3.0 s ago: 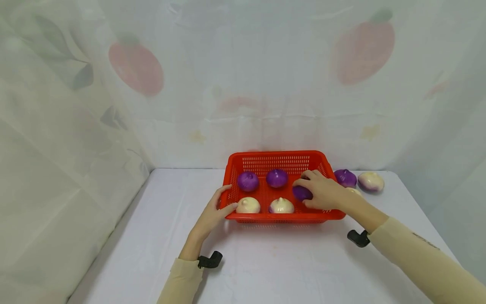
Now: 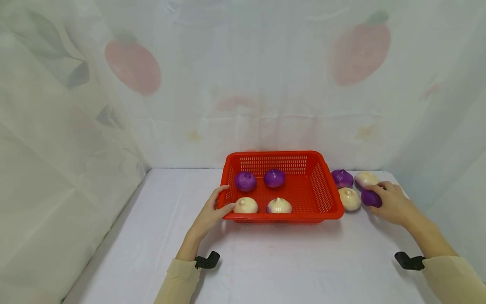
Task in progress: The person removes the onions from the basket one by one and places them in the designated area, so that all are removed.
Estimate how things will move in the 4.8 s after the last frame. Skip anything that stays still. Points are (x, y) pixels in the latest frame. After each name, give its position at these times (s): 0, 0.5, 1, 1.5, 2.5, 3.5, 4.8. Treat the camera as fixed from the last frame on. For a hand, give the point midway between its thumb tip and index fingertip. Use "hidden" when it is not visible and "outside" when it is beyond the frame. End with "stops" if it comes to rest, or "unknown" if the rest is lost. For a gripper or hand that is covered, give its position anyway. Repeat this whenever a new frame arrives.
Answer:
left hand: (225, 196) (226, 196) (225, 196) (226, 195) (226, 195) (226, 194) (235, 195)
right hand: (363, 198) (364, 201) (368, 191) (357, 188) (328, 196) (324, 198) (323, 200)

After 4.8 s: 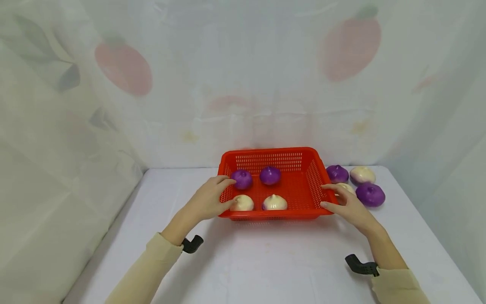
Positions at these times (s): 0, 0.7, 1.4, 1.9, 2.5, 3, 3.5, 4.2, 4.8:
white onion: (241, 204) (241, 204) (243, 201) (245, 192) (234, 175) (217, 165) (205, 168) (207, 177) (208, 182)
left hand: (230, 193) (241, 198) (247, 201) (246, 196) (234, 178) (216, 167) (205, 170) (208, 177) (210, 183)

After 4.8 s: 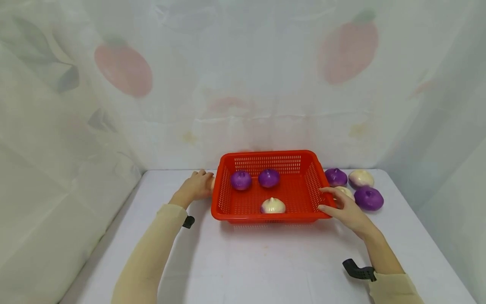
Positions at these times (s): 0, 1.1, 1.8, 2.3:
left hand: (209, 185) (205, 172) (224, 155) (238, 160)

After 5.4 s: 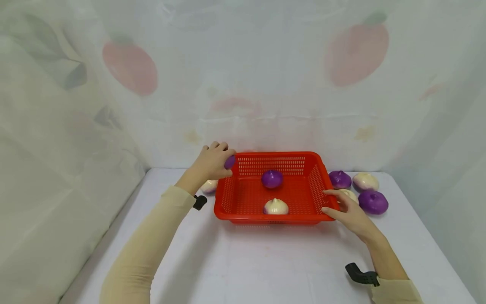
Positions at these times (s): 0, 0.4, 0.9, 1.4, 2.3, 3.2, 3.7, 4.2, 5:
small purple onion: (226, 160) (213, 162) (195, 167) (188, 175) (190, 184) stops
left hand: (227, 163) (213, 163) (196, 170) (188, 177) (190, 184) (194, 173) (208, 172) (226, 174) (253, 181)

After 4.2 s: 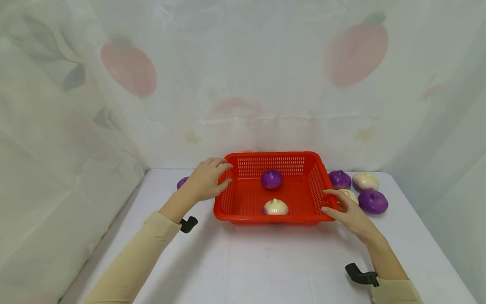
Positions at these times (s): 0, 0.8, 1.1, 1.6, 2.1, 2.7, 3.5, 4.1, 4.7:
white onion: (276, 208) (276, 208) (276, 208) (276, 208) (276, 208) (279, 203) (272, 197) (258, 194) (237, 188)
left hand: (225, 174) (253, 182) (261, 185) (271, 193) (274, 201) (279, 204) (276, 200) (259, 197) (235, 190)

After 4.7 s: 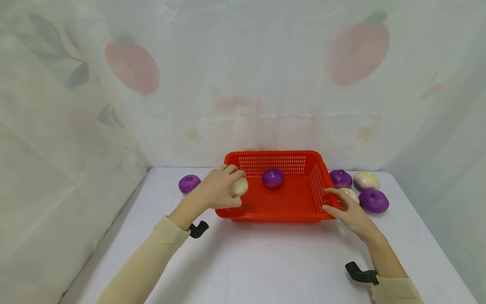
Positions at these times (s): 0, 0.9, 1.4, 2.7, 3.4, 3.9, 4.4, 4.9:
white onion: (238, 187) (195, 189) (184, 197) (183, 204) (183, 207) (183, 207) (183, 207) hidden
left hand: (236, 188) (194, 191) (183, 196) (181, 199) (187, 184) (205, 173) (225, 167) (247, 161)

